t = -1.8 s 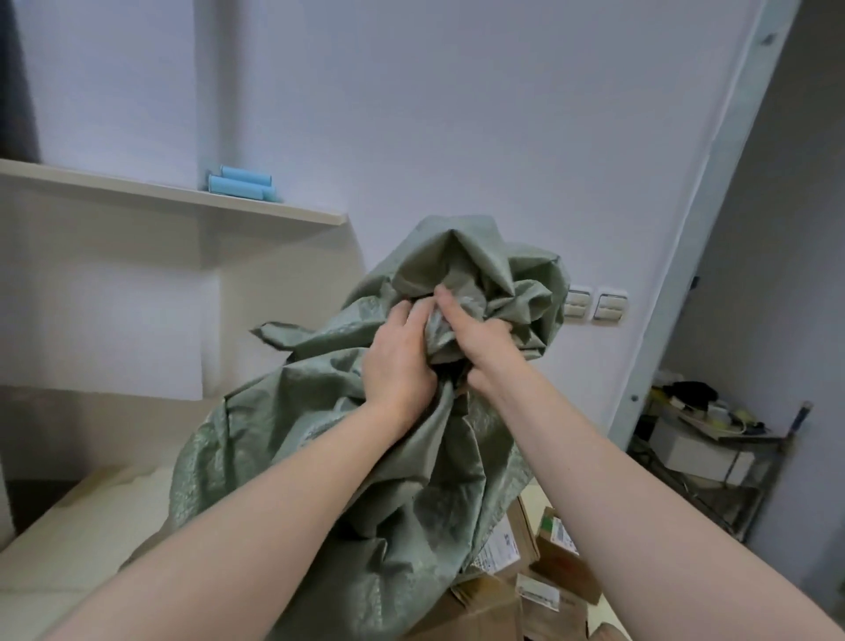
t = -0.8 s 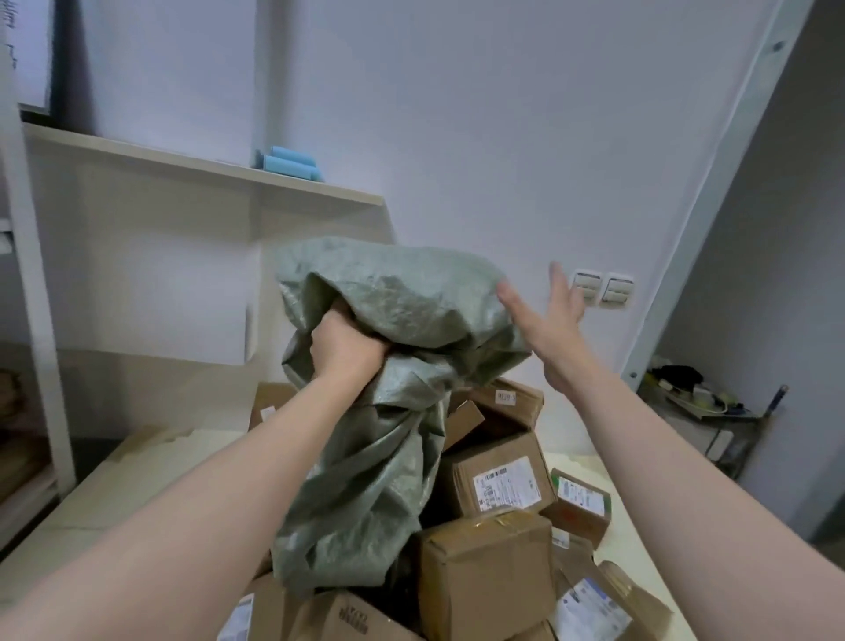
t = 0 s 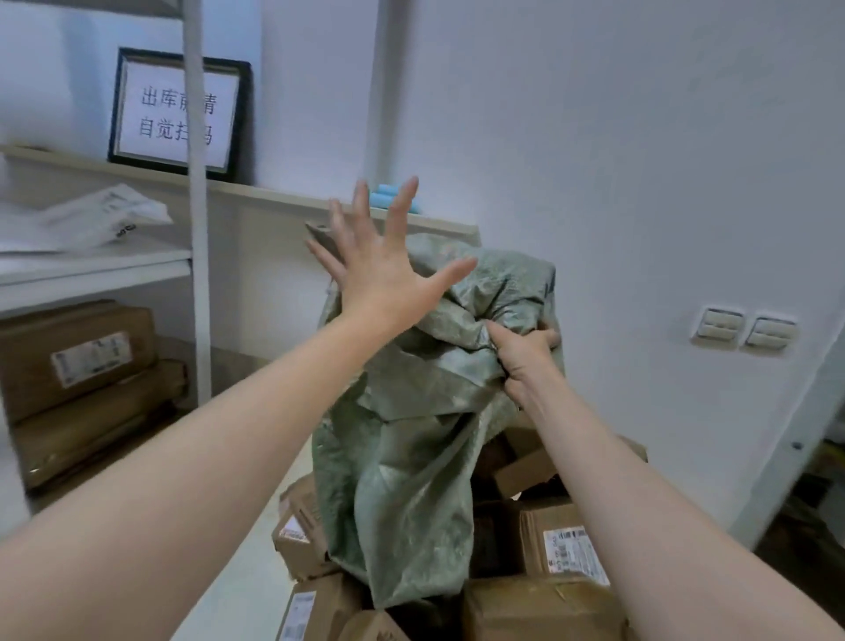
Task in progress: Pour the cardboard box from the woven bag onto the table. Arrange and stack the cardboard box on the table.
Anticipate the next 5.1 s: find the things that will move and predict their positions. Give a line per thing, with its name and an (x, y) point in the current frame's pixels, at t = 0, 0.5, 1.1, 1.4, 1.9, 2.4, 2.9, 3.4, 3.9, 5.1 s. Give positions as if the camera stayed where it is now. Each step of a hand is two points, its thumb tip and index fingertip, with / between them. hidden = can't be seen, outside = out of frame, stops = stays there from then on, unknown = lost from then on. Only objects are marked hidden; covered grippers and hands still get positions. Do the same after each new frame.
green woven bag: (422, 397) (360, 368) (304, 384) (252, 428) (249, 462) (243, 462) (240, 438) stops
oblong brown box with clear tape and white label: hidden hidden hidden hidden hidden hidden hidden (606, 533) (643, 558) (620, 527)
brown box with yellow tape: (541, 611) (541, 611) (541, 611) (541, 611) (541, 611) (541, 611) (541, 611) (541, 611) (573, 632) (552, 621)
box with crossed red-and-white tape: hidden hidden hidden hidden hidden hidden hidden hidden (346, 543) (315, 471)
left hand: (469, 251)/(406, 177) (343, 292)/(287, 243) (245, 343)/(212, 302) (227, 426)/(224, 375) (226, 478)/(242, 439) (237, 475)/(239, 425) (347, 422)/(351, 385) (513, 539)/(514, 499) (434, 537)/(446, 511) (471, 486)/(505, 462)
right hand: (475, 316)/(527, 327) (368, 283)/(410, 300) (317, 387)/(311, 385) (261, 351)/(300, 359) (227, 459)/(255, 433) (239, 460)/(260, 441) (349, 433)/(355, 426) (539, 554)/(532, 505) (582, 539)/(596, 499) (481, 522)/(491, 502)

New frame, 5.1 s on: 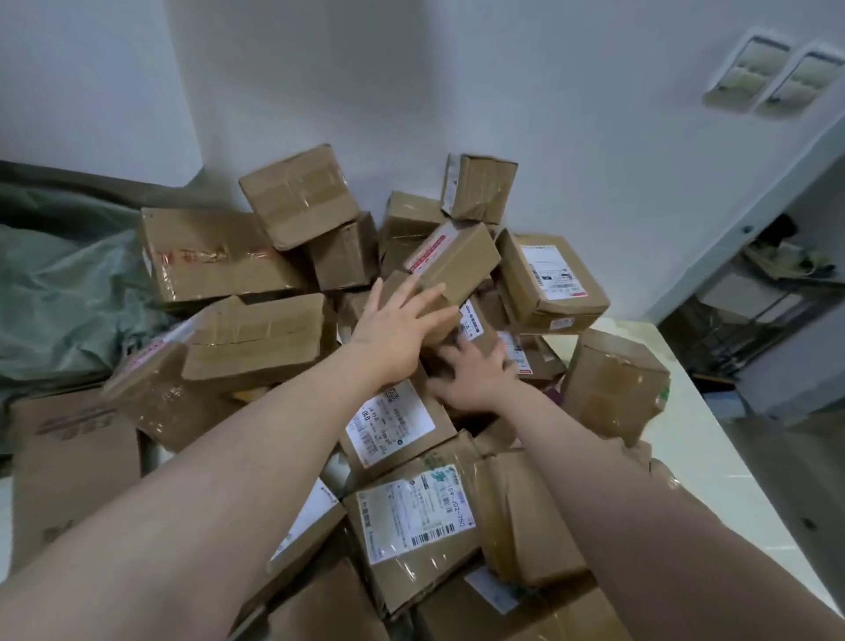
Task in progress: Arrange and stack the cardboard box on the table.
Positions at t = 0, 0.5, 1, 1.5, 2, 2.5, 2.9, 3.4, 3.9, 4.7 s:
brown box with yellow tape: (535, 515) (535, 515) (535, 515) (535, 515) (588, 492) hidden hidden hidden (613, 440) (613, 440)
small labelled box with red-and-white tape: (452, 260) (452, 260) (452, 260) (452, 260) (452, 260) (475, 336) (481, 347) (488, 362) (504, 362) (531, 372)
labelled box with round green logo: (416, 518) (416, 518) (416, 518) (416, 518) (416, 518) (416, 518) (416, 518) (416, 518) (416, 518) (431, 537)
small box with label marked 1: hidden hidden (335, 318) (312, 337) (323, 356) (301, 364) (309, 407) (309, 407) (308, 386) (317, 397)
cube-shaped taped brown box: (300, 196) (300, 196) (300, 196) (300, 196) (300, 196) (300, 196) (300, 196) (274, 196) (263, 220) (263, 220)
small brown box with narrow barcode sticker: (478, 188) (478, 188) (478, 188) (478, 188) (478, 188) (478, 188) (461, 290) (478, 302) (492, 317) (492, 317)
slim brown box with label on its edge: (473, 324) (474, 340) (499, 350) (557, 332) stops
oblong box with glossy tape: (256, 340) (242, 345) (236, 405) stops
small box with orange tape: (409, 307) (376, 316) (247, 360) stops
square brown box with white shipping label: (393, 423) (393, 423) (393, 423) (347, 468) (300, 513) (288, 521) stops
left hand: (412, 338)/(457, 300) (375, 353)/(373, 298) (425, 333)/(433, 319) (347, 382)/(346, 368) (346, 457)/(347, 420) (367, 389)/(388, 349) (354, 324)/(360, 301) (318, 306)/(327, 274) (379, 397)/(394, 362) (476, 527)/(472, 442)
right hand: (428, 377)/(436, 346) (449, 372)/(469, 373) (446, 407)/(423, 367) (459, 405)/(462, 378) (474, 435)/(465, 404) (432, 382)/(427, 340) (466, 326)/(473, 309) (456, 312)/(453, 280) (426, 407)/(423, 380) (502, 498)/(501, 452)

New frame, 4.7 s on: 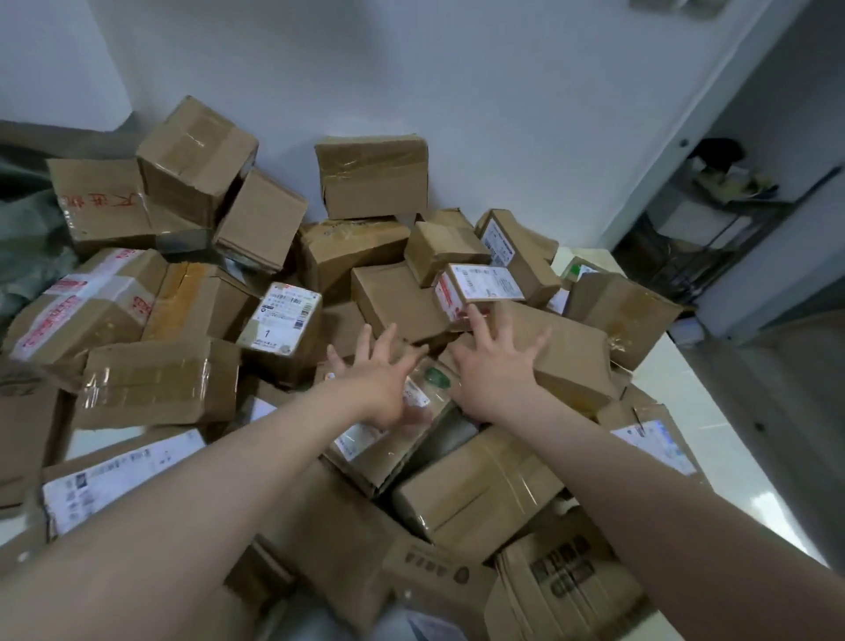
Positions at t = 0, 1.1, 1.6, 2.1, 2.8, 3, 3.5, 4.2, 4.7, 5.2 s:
small box with green tape: (581, 272) (581, 272) (581, 272) (581, 272) (581, 272) (581, 272) (581, 272) (581, 272) (581, 272) (614, 240)
oblong brown box with clear tape and white label: (623, 317) (623, 317) (623, 317) (623, 317) (623, 317) (623, 317) (623, 317) (651, 284) (636, 289) (601, 304)
taped box with blue print and blue-edged label: (654, 449) (691, 433) (677, 427) stops
brown box with yellow tape: (554, 354) (554, 354) (554, 354) (582, 321) (607, 317) (607, 317) (603, 338) (642, 329) stops
small labelled box with red-and-white tape: (478, 291) (478, 291) (478, 291) (478, 291) (475, 273) (502, 270) (510, 268) (496, 275) stops
labelled box with round green logo: (389, 423) (425, 433) (407, 425) (402, 447) (399, 386) (399, 386) (399, 386) hidden hidden hidden
large plain taped brown box: (478, 492) (496, 430) (506, 436) (511, 441) (511, 441) (511, 441) (511, 441) hidden hidden hidden
left hand: (429, 410)/(423, 343) (560, 461)/(572, 400) (433, 450)/(417, 393) (427, 367)/(410, 334) (426, 318)/(414, 289) (421, 308)/(407, 292) (569, 282)/(557, 249) (680, 315)/(661, 290) (649, 250)/(625, 239) (611, 246)/(592, 235)
right hand: (452, 386)/(451, 351) (633, 463)/(643, 402) (502, 503)/(473, 440) (505, 368)/(492, 340) (454, 303)/(439, 272) (468, 294)/(462, 268) (608, 291)/(601, 274) (699, 369)/(698, 376) (657, 266)/(647, 274) (635, 236)/(630, 249)

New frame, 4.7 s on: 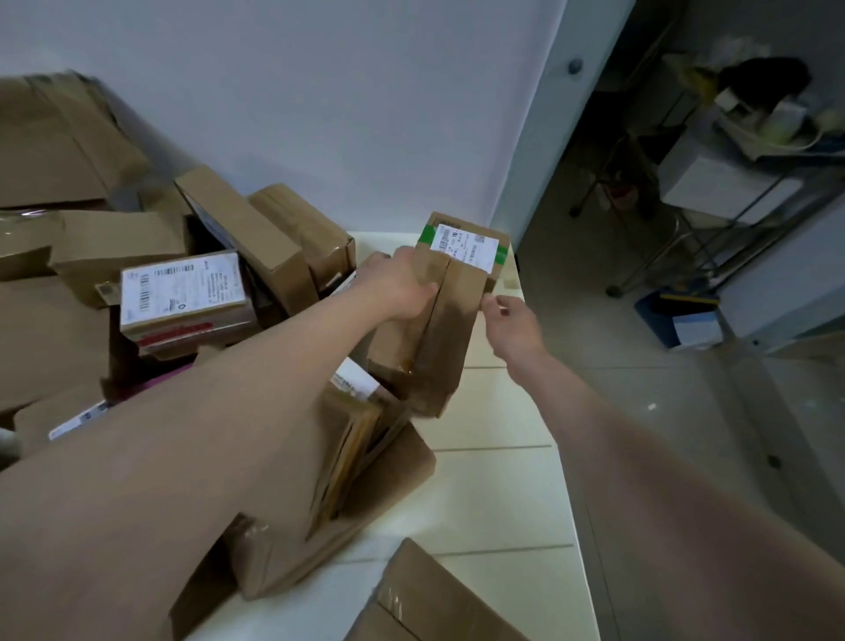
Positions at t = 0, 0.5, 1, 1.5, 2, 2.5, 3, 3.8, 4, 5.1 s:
small box with green tape: (465, 248) (479, 234) (480, 225) stops
oblong brown box with clear tape and white label: (429, 330) (426, 336) (439, 325) (476, 312) (484, 305) (480, 306) (482, 303) (487, 300) stops
tiny brown box with barcode label: (350, 295) (350, 295) (350, 295) (350, 295) (365, 282) (387, 235) (407, 251) stops
worn brown box with red-marked label: (306, 235) (306, 235) (306, 235) (306, 235) (306, 235) (306, 235) (306, 235) (339, 260) (338, 256) (337, 266)
small flat dark brown box: (363, 390) (363, 390) (363, 390) (363, 390) (363, 390) (363, 390) (363, 390) (363, 390) (363, 390) (373, 375)
left hand: (435, 272)/(416, 246) (448, 247)/(437, 227) (464, 290)/(412, 259) (466, 327)/(455, 315) (359, 311)/(341, 266) (381, 242)/(349, 214) (383, 247)/(388, 190) (347, 270)/(335, 262) (364, 287)/(351, 257) (394, 364)/(353, 332)
right hand: (490, 289)/(494, 296) (508, 229)/(517, 246) (483, 310)/(459, 339) (499, 328)/(506, 322) (456, 286)/(460, 264) (452, 262)/(456, 238) (435, 296)/(457, 258) (433, 313)/(449, 268) (447, 316)/(453, 261) (396, 433)/(395, 391)

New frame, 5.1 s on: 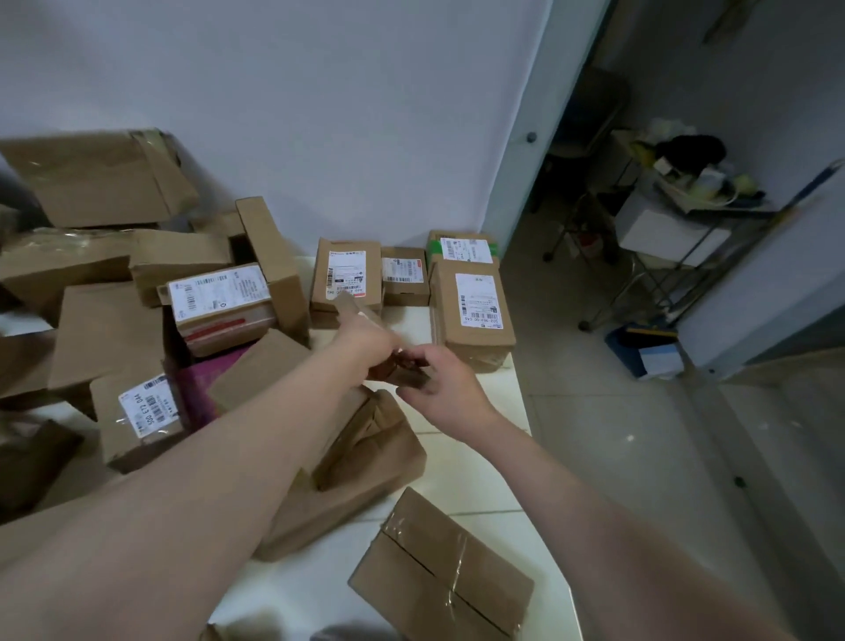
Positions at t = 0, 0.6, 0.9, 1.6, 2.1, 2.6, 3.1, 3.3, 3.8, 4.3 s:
small flat dark brown box: (383, 350) (406, 346) (405, 345) stops
taped box with blue print and blue-edged label: (442, 571) (442, 571) (442, 571) (439, 593) (457, 575) (529, 447) (490, 450) (501, 426) (496, 422) (496, 422)
long narrow brown box: (357, 476) (357, 476) (357, 476) (368, 481) (383, 425) (383, 425) (383, 425) (383, 425) (347, 485) (312, 537)
brown box with yellow tape: (284, 390) (284, 390) (284, 390) (284, 390) (284, 390) (284, 390) (284, 390) (284, 390) (298, 415) (296, 441)
left hand: (399, 341)/(366, 322) (406, 364)/(390, 345) (415, 368)/(406, 358) (436, 445)/(434, 397) (463, 486)/(440, 480) (508, 380)/(484, 402) (481, 454)/(471, 442) (495, 434)/(480, 408) (373, 399)/(305, 344) (353, 429)/(308, 367)
right hand: (401, 388)/(400, 359) (459, 374)/(461, 343) (456, 391)/(459, 366) (445, 562)/(454, 519) (515, 532)/(526, 576) (604, 455)/(570, 476) (518, 479)/(550, 461) (525, 467)/(551, 459) (395, 442)/(408, 441) (355, 500)/(367, 506)

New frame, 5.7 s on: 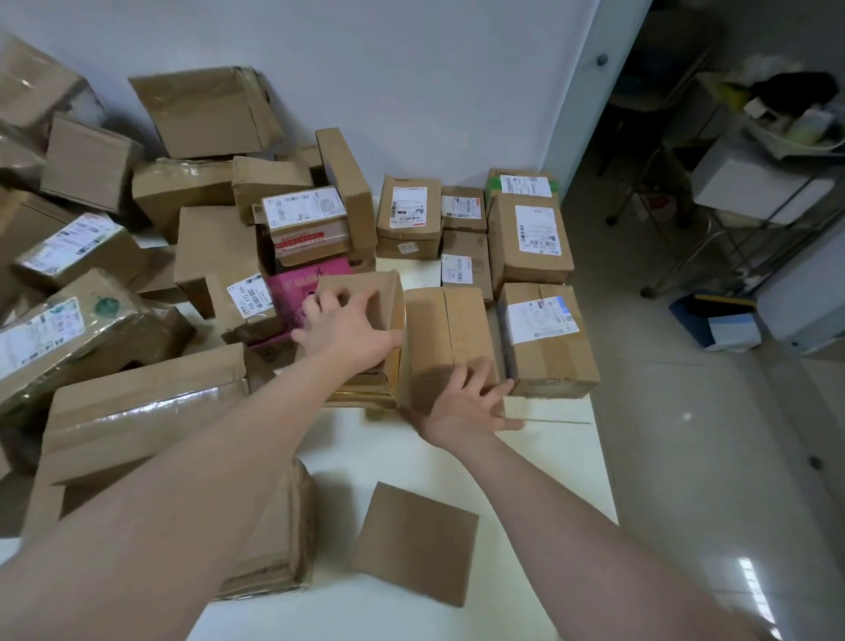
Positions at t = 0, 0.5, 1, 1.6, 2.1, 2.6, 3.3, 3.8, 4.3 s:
long narrow brown box: (449, 346) (435, 339) (401, 279) (394, 271) (405, 275) (406, 285) stops
brown box with yellow tape: (357, 337) (341, 334) (341, 313) (478, 280) (463, 339) (469, 343) stops
small smooth box with large blue-edged label: (416, 542) (416, 542) (416, 542) (416, 542) (416, 542) (416, 542) (517, 477) (554, 482) (585, 442)
left hand: (400, 328)/(370, 281) (370, 319)/(344, 275) (359, 300)/(336, 259) (431, 265)/(424, 233) (398, 351)/(412, 312) (384, 347)/(380, 319) (486, 433)/(477, 443) (516, 453)/(511, 420) (522, 449)/(516, 409)
right hand: (398, 408)/(463, 361) (444, 377)/(454, 375) (417, 329)/(441, 312) (519, 306)/(478, 317) (496, 355)/(497, 354) (485, 415)/(487, 414) (554, 477)/(557, 495) (561, 498)/(578, 499) (574, 512)/(564, 501)

